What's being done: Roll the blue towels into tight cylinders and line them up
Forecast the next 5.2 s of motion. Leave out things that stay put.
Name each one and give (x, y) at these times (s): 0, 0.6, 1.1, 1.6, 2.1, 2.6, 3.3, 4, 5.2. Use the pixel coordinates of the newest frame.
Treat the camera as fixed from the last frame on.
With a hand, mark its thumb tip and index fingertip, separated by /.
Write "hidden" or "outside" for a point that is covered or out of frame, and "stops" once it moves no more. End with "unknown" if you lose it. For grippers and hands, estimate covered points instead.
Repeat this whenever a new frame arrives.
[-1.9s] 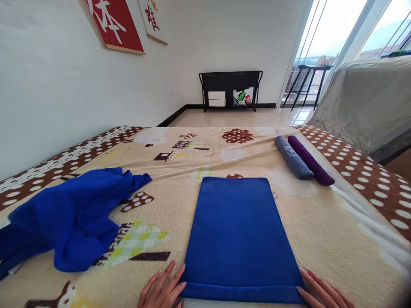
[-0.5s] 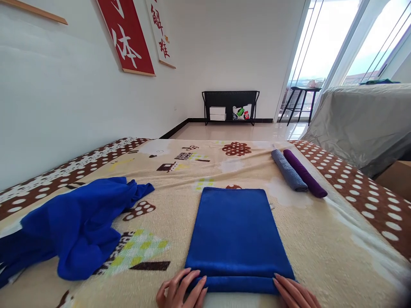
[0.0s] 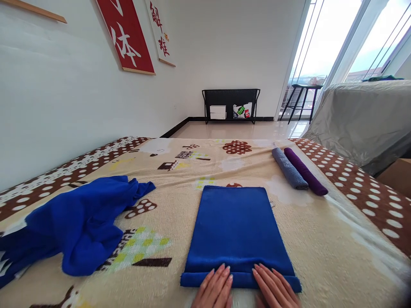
blue towel: (238, 239) (238, 240) (237, 241) (238, 239) (236, 235) (236, 232) (236, 232) (236, 231) (237, 248)
left hand: (223, 289)/(233, 278) (227, 287)/(235, 270) (185, 291)/(196, 275) (181, 283)/(194, 272) (184, 267)/(193, 255) (206, 266)/(213, 252) (206, 258)/(209, 237) (195, 268)/(208, 254) (223, 281)/(240, 271)
right hand: (260, 290)/(252, 275) (241, 292)/(239, 271) unknown

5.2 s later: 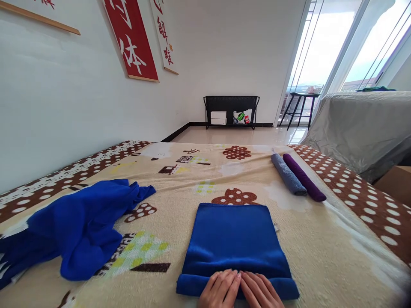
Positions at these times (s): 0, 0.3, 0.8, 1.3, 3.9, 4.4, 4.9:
left hand: (222, 287)/(239, 276) (195, 280)/(204, 264) (230, 282)/(233, 260) (195, 276)/(206, 258) unknown

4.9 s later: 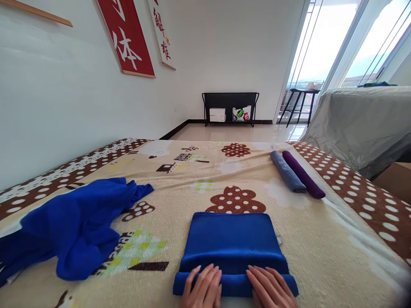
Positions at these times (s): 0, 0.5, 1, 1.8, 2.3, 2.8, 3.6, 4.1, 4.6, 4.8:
left hand: (215, 285)/(224, 273) (193, 276)/(198, 259) (218, 273)/(219, 254) (229, 269)/(229, 249) (181, 279)/(186, 259) unknown
right hand: (259, 286)/(248, 274) (277, 283)/(276, 262) (256, 273)/(254, 254) (246, 269)/(247, 249) (288, 281)/(286, 262) unknown

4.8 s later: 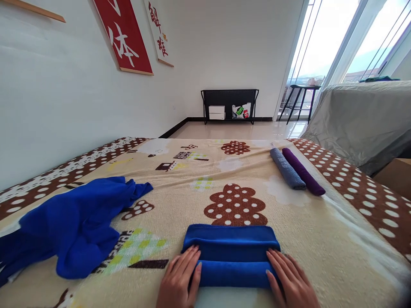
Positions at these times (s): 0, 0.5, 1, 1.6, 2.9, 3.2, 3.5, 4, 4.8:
blue towel: (232, 259) (232, 253) (232, 259) (233, 257) (233, 258) (231, 257) (231, 249) (232, 241) (229, 237)
left hand: (200, 269)/(204, 252) (228, 272)/(233, 254) (192, 264)/(194, 248) (207, 256)/(210, 241) (199, 261)/(206, 241) (178, 291)/(195, 265) (184, 265)/(198, 255) (225, 258)/(235, 238) (187, 253)/(203, 233)
right hand: (267, 276)/(266, 254) (239, 275)/(232, 256) (277, 271)/(274, 250) (258, 258)/(255, 240) (271, 264)/(273, 239) (292, 295)/(272, 272) (280, 269)/(266, 259) (251, 261)/(236, 239) (278, 253)/(262, 239)

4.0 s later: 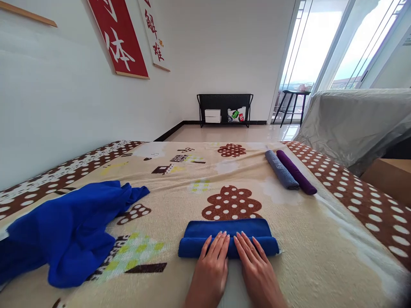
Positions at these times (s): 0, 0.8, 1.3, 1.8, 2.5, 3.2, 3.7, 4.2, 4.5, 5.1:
blue towel: (230, 240) (228, 236) (230, 252) (229, 247) (228, 246) (233, 273) (243, 289) (294, 279) (296, 265) (277, 164)
left hand: (223, 258)/(233, 237) (186, 255)/(202, 234) (206, 266)/(220, 242) (189, 256)/(201, 238) (188, 257)/(194, 236) (187, 292)/(192, 268) (189, 307)/(194, 279) outside/(269, 300) outside/(258, 274) outside/(251, 274)
right hand: (249, 259)/(234, 238) (274, 250)/(259, 238) (258, 263)/(243, 243) (267, 258)/(260, 239) (268, 253)/(262, 236) (285, 282)/(275, 260) (303, 303)/(290, 272) outside/(312, 264) (306, 224)/(298, 201) (277, 159)/(279, 154)

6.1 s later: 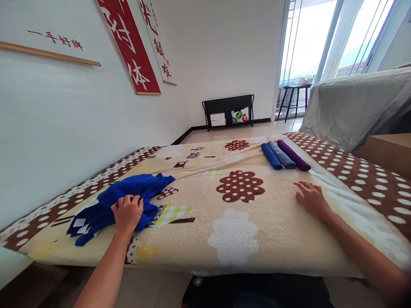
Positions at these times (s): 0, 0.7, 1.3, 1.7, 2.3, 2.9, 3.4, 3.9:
blue towel: (132, 199) (215, 197) (230, 212) (234, 212) (243, 226) (243, 223) (281, 260) (246, 242)
left hand: (143, 201)/(144, 202) (222, 173)/(218, 173) (243, 197)/(237, 202) (234, 194)/(232, 201) (239, 204)/(236, 212) (235, 211)/(228, 220) (222, 251)/(203, 244) (175, 209)/(175, 209)
right hand: (299, 192)/(295, 184) (263, 185)/(257, 181) (246, 210)/(257, 209) (249, 206)/(241, 195) (260, 217)/(242, 212) (276, 217)/(274, 213) (313, 240)/(325, 229) (336, 219)/(347, 215)

